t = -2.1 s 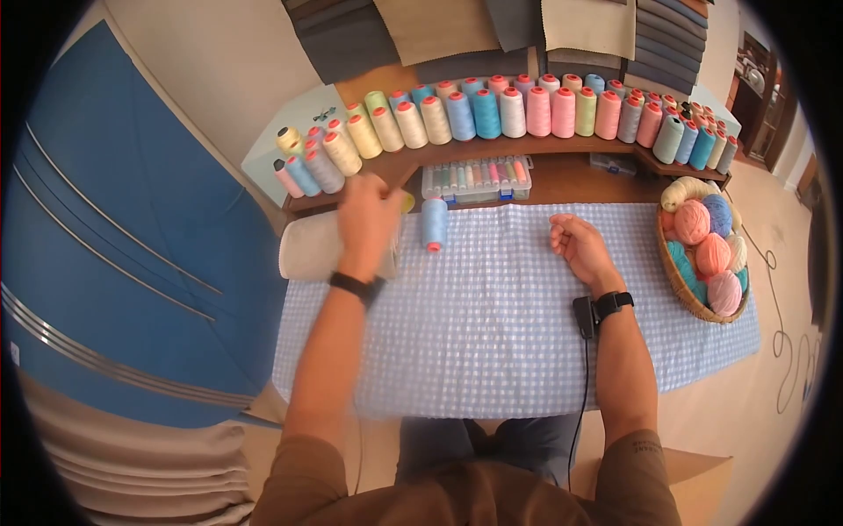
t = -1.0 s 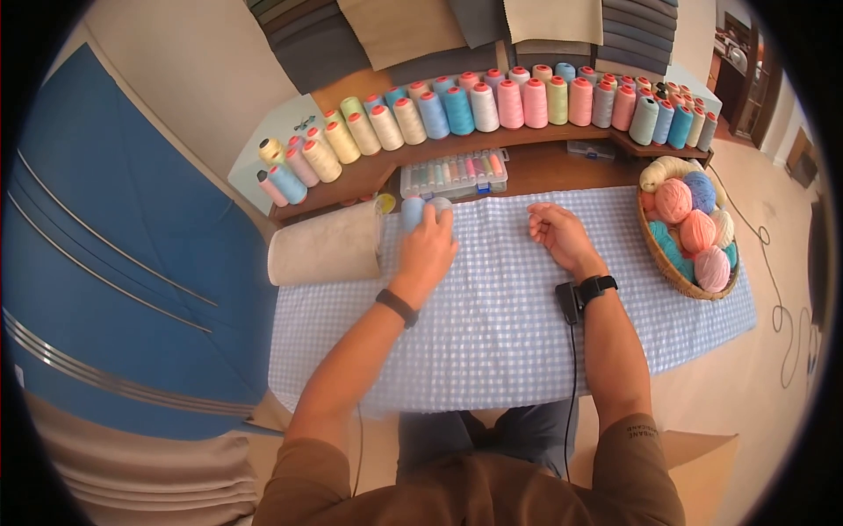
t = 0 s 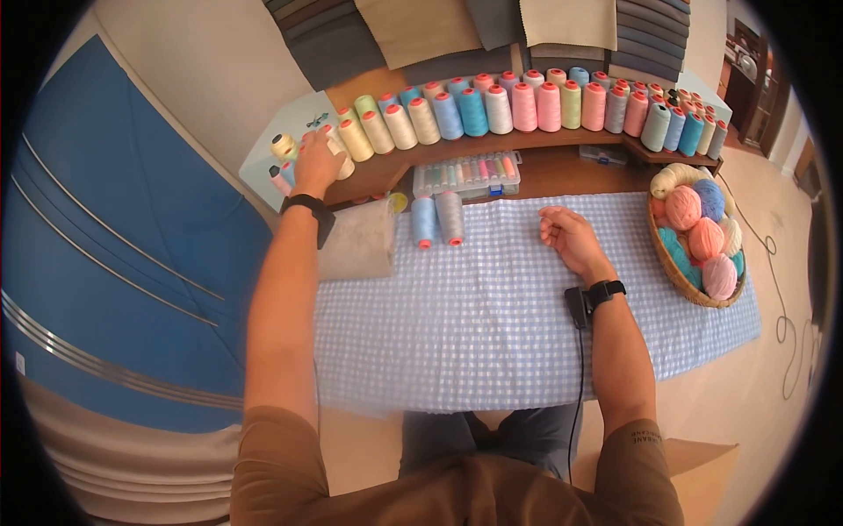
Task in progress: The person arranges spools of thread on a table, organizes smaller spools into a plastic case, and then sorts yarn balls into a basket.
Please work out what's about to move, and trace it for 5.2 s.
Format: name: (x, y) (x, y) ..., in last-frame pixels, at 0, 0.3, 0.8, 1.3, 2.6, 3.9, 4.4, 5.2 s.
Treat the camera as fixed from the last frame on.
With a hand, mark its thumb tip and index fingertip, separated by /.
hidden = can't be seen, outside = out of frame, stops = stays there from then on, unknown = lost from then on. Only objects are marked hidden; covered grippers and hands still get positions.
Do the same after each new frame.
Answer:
pale yellow thread spool: (340, 158) (341, 160) (475, 195) (477, 208) stops
light blue thread spool: (288, 172) (288, 172) (288, 172) (288, 172) (307, 189) (418, 269) stops
pink thread spool with black core: (281, 181) (281, 181) (281, 181) (281, 181) hidden (286, 188) (290, 189) (453, 264)
left hand: (341, 153)/(325, 129) (342, 161)/(327, 143) (486, 224)/(473, 204) (495, 242)/(479, 216) (307, 185)/(292, 174) (309, 199)/(289, 186) (288, 189)/(274, 168) (459, 284)/(438, 276)

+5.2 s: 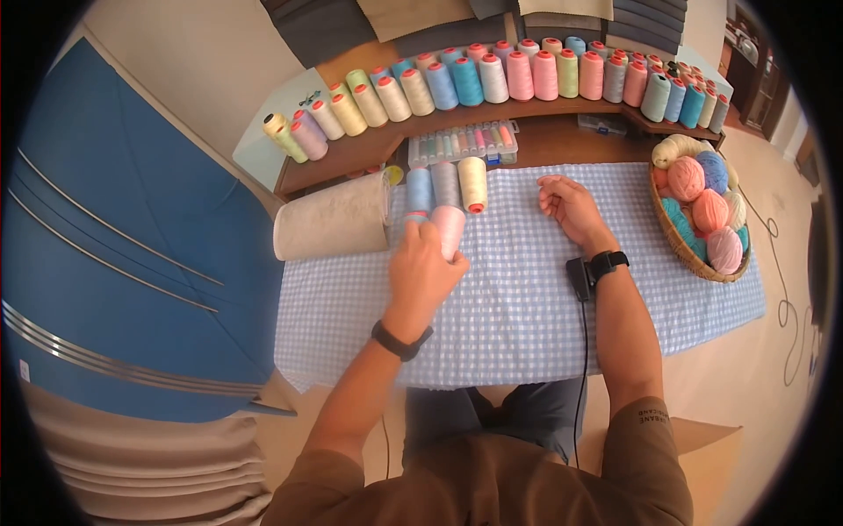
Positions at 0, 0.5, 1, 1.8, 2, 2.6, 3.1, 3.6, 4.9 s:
dusty pink thread spool: (310, 139) (310, 139) (310, 139) (310, 139) (310, 138) (318, 159) (477, 218) (474, 221) (481, 244)
left hand: (456, 254)/(435, 245) (459, 248)/(434, 236) (438, 234)/(406, 222) (368, 198)/(346, 185) (309, 146)/(299, 125) (321, 165)/(310, 149) (494, 256)/(483, 231) (497, 266)/(485, 226) (296, 149)/(282, 123)

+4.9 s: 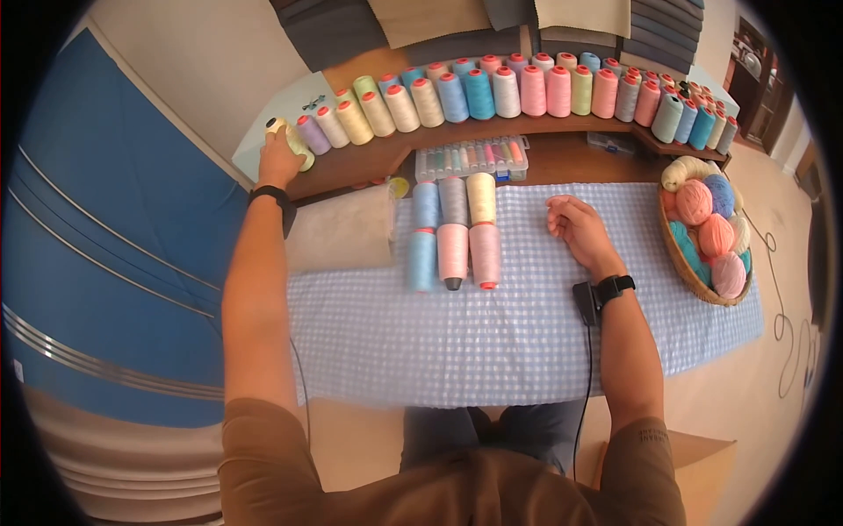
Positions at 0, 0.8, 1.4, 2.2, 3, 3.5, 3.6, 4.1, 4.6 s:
light green thread spool: (299, 150) (531, 195) (514, 192) stops
lavender thread spool: (314, 134) (314, 134) (314, 134) (318, 136) (556, 189) (538, 181) (538, 180) (536, 194) (536, 194)
left hand: (299, 157)/(285, 128) (531, 219)/(533, 199) (518, 217)/(520, 194) (312, 135)/(305, 121) (551, 207)/(552, 189) (541, 216)/(545, 202) (543, 218)/(545, 201) (362, 116)/(358, 94) (328, 138)/(322, 122)
right hand: (557, 204)/(549, 206) (561, 205)/(551, 205) (559, 206)/(550, 205) (558, 204)/(548, 204) (567, 198)/(552, 198) (561, 194)/(549, 193) (562, 194)/(551, 192) (586, 192)/(576, 192) (584, 192)/(574, 195)

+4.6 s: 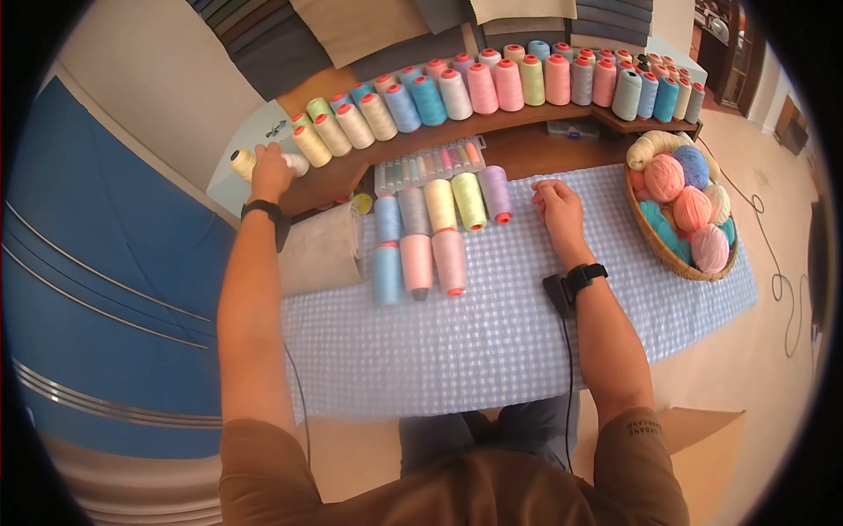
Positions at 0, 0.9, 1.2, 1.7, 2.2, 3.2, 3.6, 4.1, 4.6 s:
white thread spool: (295, 164) (478, 238) (479, 255) stops
light yellow thread spool: (312, 146) (312, 146) (312, 146) (312, 146) (305, 154) (525, 180) (522, 182) hidden hidden
cream thread spool: (333, 135) (333, 135) (333, 135) (333, 135) (333, 135) (333, 135) (333, 135) (333, 135) (328, 166)
left hand: (288, 165)/(280, 150) (498, 289)/(503, 268) (436, 255)/(428, 240) (331, 262)/(322, 278) (335, 269)/(326, 281) (343, 271)/(332, 283) stops
right hand: (543, 184)/(533, 189) (541, 186)/(532, 190) (542, 186)/(532, 190) (496, 164)/(492, 170) (295, 142)/(297, 129) (524, 188)/(545, 196) (518, 194)/(545, 190) (331, 132)/(326, 109) (327, 166)/(323, 157)

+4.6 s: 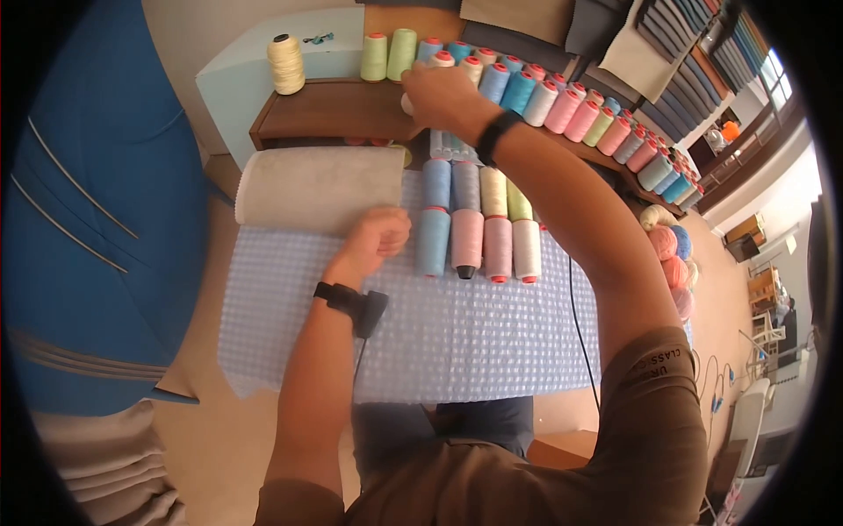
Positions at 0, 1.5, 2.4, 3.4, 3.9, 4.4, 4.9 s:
cream thread spool: (410, 101) (551, 254) stops
ivory thread spool: (441, 62) (441, 62) (601, 207) (570, 255) stops
beige thread spool: (470, 70) (470, 70) (470, 70) (470, 70) (462, 83) (472, 110) (589, 209)
right hand: (418, 101)/(417, 90) (465, 84)/(467, 55) (597, 231)/(592, 233) (582, 240)/(593, 238) (470, 79)/(473, 53) (485, 111)/(490, 93) (589, 216)/(589, 225)

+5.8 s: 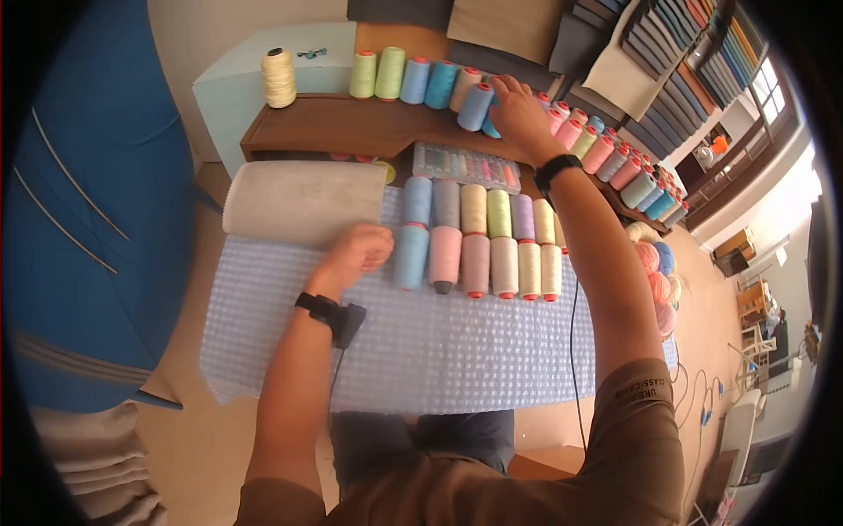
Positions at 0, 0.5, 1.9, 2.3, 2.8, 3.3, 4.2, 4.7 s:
blue thread spool: (474, 107) (479, 124) (572, 276) stops
teal thread spool: (491, 126) (491, 126) (491, 126) (491, 125) (583, 210) (581, 229) stops
right hand: (496, 105)/(493, 80) (494, 131)/(498, 117) (522, 126)/(529, 103) (503, 113)/(504, 104) (588, 207)/(597, 217) (581, 232)/(581, 244) (568, 275)/(582, 270) (570, 267)/(583, 259)

